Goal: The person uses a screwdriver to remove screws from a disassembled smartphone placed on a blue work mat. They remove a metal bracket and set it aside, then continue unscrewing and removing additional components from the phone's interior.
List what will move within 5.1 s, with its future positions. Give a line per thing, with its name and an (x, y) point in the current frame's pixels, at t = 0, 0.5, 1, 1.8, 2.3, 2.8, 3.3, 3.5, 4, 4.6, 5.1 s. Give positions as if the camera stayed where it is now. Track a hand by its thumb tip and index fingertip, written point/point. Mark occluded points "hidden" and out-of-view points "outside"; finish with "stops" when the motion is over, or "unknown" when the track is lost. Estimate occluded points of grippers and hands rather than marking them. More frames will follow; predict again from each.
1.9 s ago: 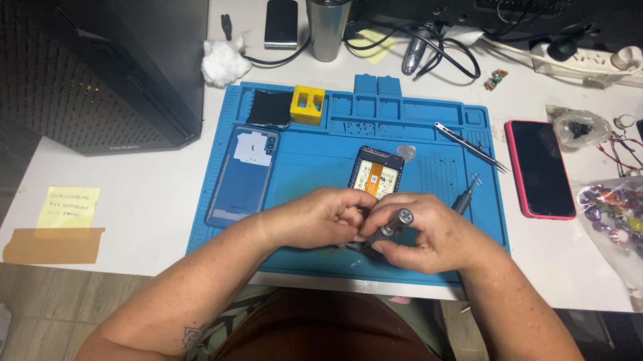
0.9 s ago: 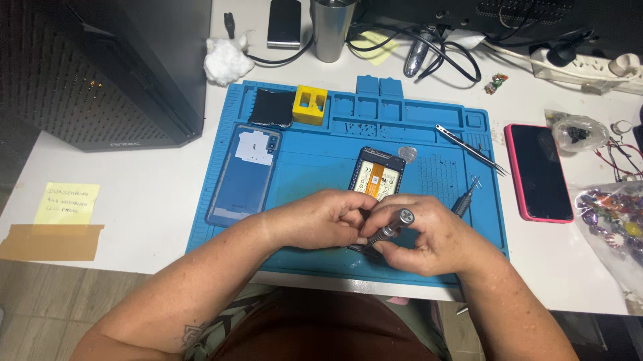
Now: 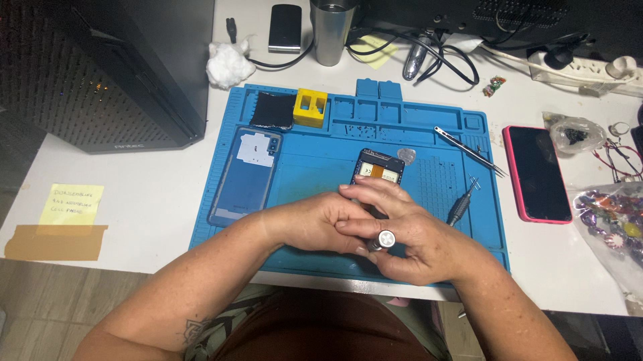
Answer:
silver precision screwdriver: (378, 244) (384, 231) (382, 236) (380, 229) (379, 228) (384, 229) (394, 223) (395, 221) (405, 215) (457, 155) (465, 155)
left hand: (367, 254)/(368, 249) (371, 258)/(375, 238) (379, 260)/(371, 238) (372, 249)/(357, 236) (371, 252)/(364, 234) (364, 248)/(368, 247) (363, 246)/(366, 248) (359, 242)/(364, 246) (357, 239)/(363, 241) (392, 126)/(385, 131) (402, 141)/(403, 143)
right hand: (371, 250)/(340, 228) (370, 253)/(381, 233) (367, 256)/(370, 238) (371, 245)/(362, 232) (364, 246)/(370, 231) (365, 246)/(369, 231) (377, 238)/(382, 225) (381, 234)/(387, 224) (391, 227)/(400, 216) (443, 153)/(455, 154) (459, 154)/(458, 147)

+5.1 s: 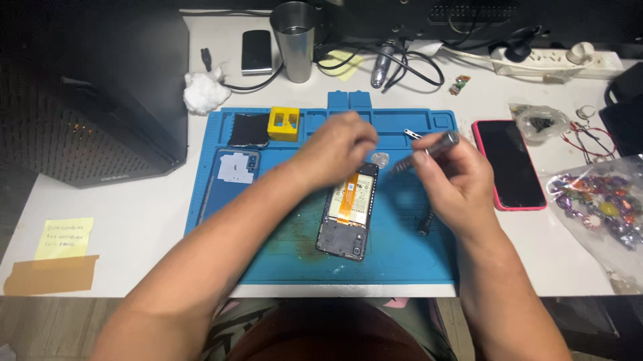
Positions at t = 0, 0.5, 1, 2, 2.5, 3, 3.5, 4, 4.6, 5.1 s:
silver precision screwdriver: (423, 154) (381, 235) (378, 240) (374, 245) (374, 248) (376, 252) (378, 250) (374, 243) stops
left hand: (369, 147)/(371, 149) (360, 248)/(370, 240) (357, 244)/(367, 244) (354, 247)/(366, 246) (362, 261)/(349, 254) (369, 273)/(361, 255) (374, 277)/(365, 253) (371, 267)/(363, 252) (371, 263)/(363, 247) (373, 267)/(361, 247)
right hand: (417, 154)/(416, 147) (371, 247)/(371, 236) (366, 251)/(366, 241) (363, 255)/(359, 244) (372, 259)/(352, 245) (363, 271)/(368, 247) (364, 271)/(368, 242) (366, 261)/(359, 237) (360, 265)/(360, 241) (361, 266)/(360, 241)

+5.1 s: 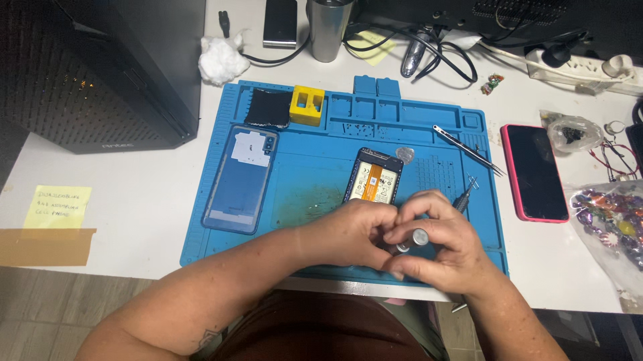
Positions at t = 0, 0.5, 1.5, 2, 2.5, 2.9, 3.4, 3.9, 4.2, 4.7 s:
silver precision screwdriver: (407, 244) (405, 242) (416, 238) (420, 239) (452, 213) (414, 230) (419, 225) (411, 229) stops
left hand: (397, 266)/(386, 245) (392, 261)/(389, 247) (379, 250)/(389, 244) (380, 254)/(383, 252) (371, 232)/(370, 233) (354, 223)/(354, 224) (357, 219)/(357, 218) (360, 220)/(363, 221) stops
right hand: (389, 266)/(390, 240) (390, 260)/(389, 236) (390, 257)/(394, 233) (398, 253)/(404, 232) (427, 218)/(438, 204) (396, 238)/(403, 223) (400, 233)/(407, 220) (394, 237)/(400, 223) stops

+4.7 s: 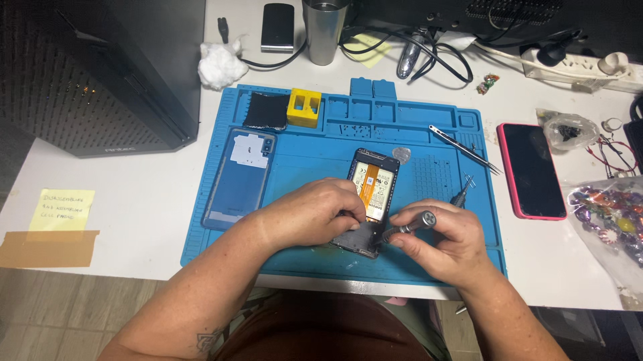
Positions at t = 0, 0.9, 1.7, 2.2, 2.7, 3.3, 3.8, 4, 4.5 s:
silver precision screwdriver: (408, 228) (413, 225) (434, 211) (448, 197) (416, 181) (406, 189) (406, 195) (408, 213) (394, 243)
left hand: (359, 222)/(361, 224) (357, 229)/(362, 225) (383, 159)/(382, 164) (381, 136)/(383, 133) (329, 253)/(344, 212) (334, 249)/(346, 217) (339, 237)/(354, 221) (341, 235)/(354, 220) (349, 242)/(355, 221)
right hand: (390, 235)/(395, 223) (395, 233)/(401, 220) (415, 213)/(427, 202) (430, 200)/(439, 190) (402, 191)/(407, 174) (389, 202)/(396, 184) (391, 205)/(388, 198) (389, 225)/(387, 211) (385, 248)/(381, 216)

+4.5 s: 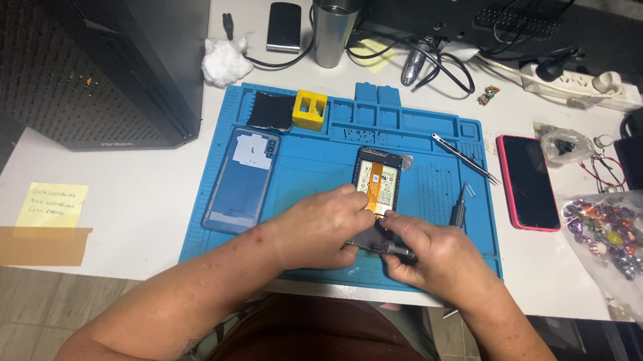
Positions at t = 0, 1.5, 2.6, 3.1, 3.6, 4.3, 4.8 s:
silver precision screwdriver: (398, 250) (461, 225) (449, 277) (434, 302) (443, 250) (430, 223) (430, 223)
left hand: (353, 248)/(359, 226) (377, 250)/(375, 225) (383, 253)/(368, 238) (383, 249)/(367, 240) (386, 249)/(370, 238) (374, 254)/(375, 221) (367, 257)/(380, 224)
right hand: (388, 255)/(386, 222) (448, 217)/(424, 229) (416, 269)/(422, 264) (405, 287)/(415, 283) (436, 236)/(425, 225) (441, 245)/(454, 218) (456, 237)/(466, 219)

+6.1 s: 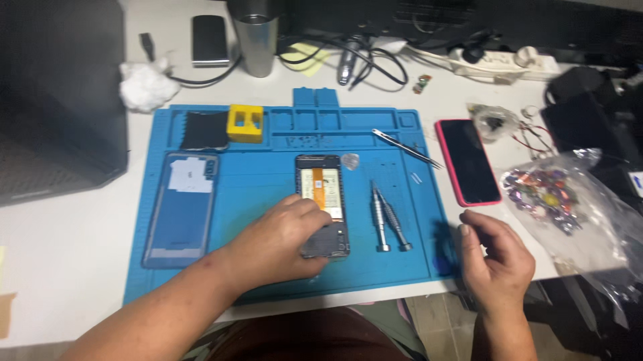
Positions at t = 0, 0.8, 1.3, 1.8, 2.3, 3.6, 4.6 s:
opened smartphone with exposed battery: (321, 205) (321, 206) (319, 210) (319, 211) (319, 206) (326, 206) (296, 218)
translucent gray opening pick: (350, 160) (350, 160) (351, 160) (347, 163) (356, 257) (360, 250) (367, 201)
left hand: (325, 260)/(329, 231) (324, 261)/(323, 232) (328, 264)/(322, 238) (325, 263)/(323, 240) (333, 263)/(319, 246) (308, 241)/(353, 202) (321, 247)/(327, 197)
right hand: (463, 229)/(464, 217) (441, 253)/(437, 241) (353, 164)/(358, 148) (353, 165)/(358, 152) (364, 261)/(372, 260) (369, 258)/(373, 267) (371, 200)/(365, 190)

